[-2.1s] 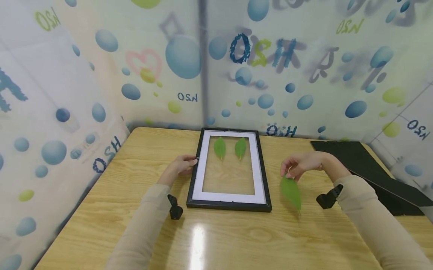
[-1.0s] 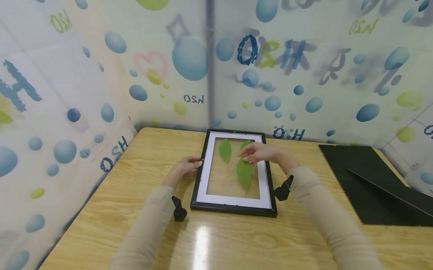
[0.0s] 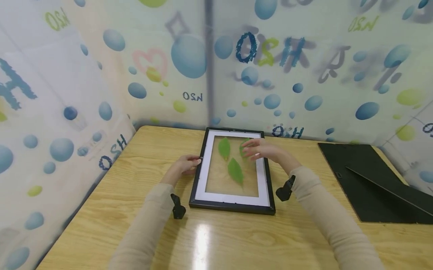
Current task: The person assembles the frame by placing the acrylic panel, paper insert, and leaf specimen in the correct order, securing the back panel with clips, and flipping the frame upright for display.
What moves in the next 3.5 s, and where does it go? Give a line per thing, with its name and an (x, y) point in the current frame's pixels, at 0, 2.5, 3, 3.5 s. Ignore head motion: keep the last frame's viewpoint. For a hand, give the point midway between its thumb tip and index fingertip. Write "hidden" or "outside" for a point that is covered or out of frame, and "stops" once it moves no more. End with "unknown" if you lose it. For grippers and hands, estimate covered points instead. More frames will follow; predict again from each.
right hand: (240, 149) (382, 192) unknown

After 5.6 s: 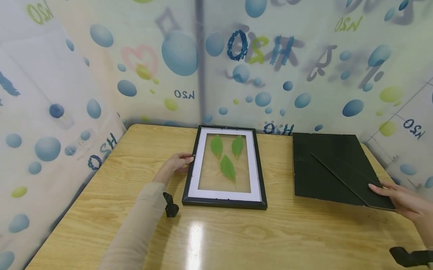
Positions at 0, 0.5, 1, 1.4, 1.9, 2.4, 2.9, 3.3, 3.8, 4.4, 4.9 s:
black back panel with stand: (334, 168) (310, 165) (284, 162) (262, 160) (238, 159) (230, 158) (226, 160) stops

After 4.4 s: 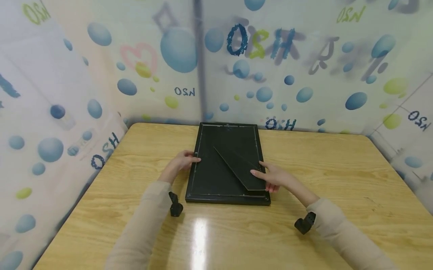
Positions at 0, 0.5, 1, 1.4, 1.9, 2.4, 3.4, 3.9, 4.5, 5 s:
left hand: (193, 156) (192, 155) (193, 155) (196, 158) (196, 163) (200, 173) (204, 177) (203, 176) (202, 173) (192, 170)

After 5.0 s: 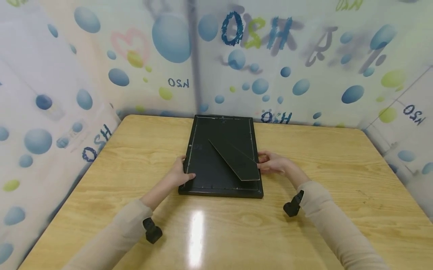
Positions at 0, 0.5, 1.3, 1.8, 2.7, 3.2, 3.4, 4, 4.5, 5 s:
right hand: (253, 160) (252, 160) (252, 151) (240, 131) (231, 129) (243, 132) (246, 140) (249, 144) stops

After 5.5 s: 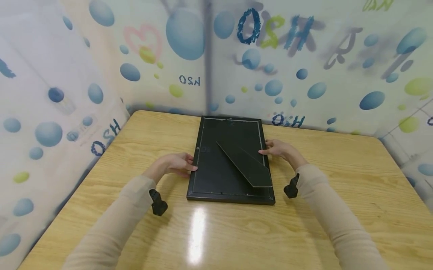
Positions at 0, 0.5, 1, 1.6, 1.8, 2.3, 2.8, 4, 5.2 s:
left hand: (192, 164) (191, 165) (192, 165) (191, 163) (192, 163) (191, 164) (192, 164) (228, 180) (196, 147)

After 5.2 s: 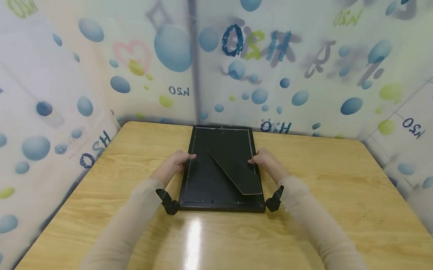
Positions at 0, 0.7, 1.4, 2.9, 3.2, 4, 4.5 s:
black back panel with stand: (223, 165) (222, 160) (234, 138) (246, 121) (245, 122) (248, 127) (248, 132)
black picture frame: (223, 167) (223, 161) (234, 138) (246, 119) (245, 119) (248, 124) (248, 128)
left hand: (186, 155) (188, 150) (197, 130) (204, 119) (205, 120) (207, 121) (206, 124)
right hand: (250, 157) (252, 151) (269, 131) (280, 129) (265, 150) (261, 169) (260, 173)

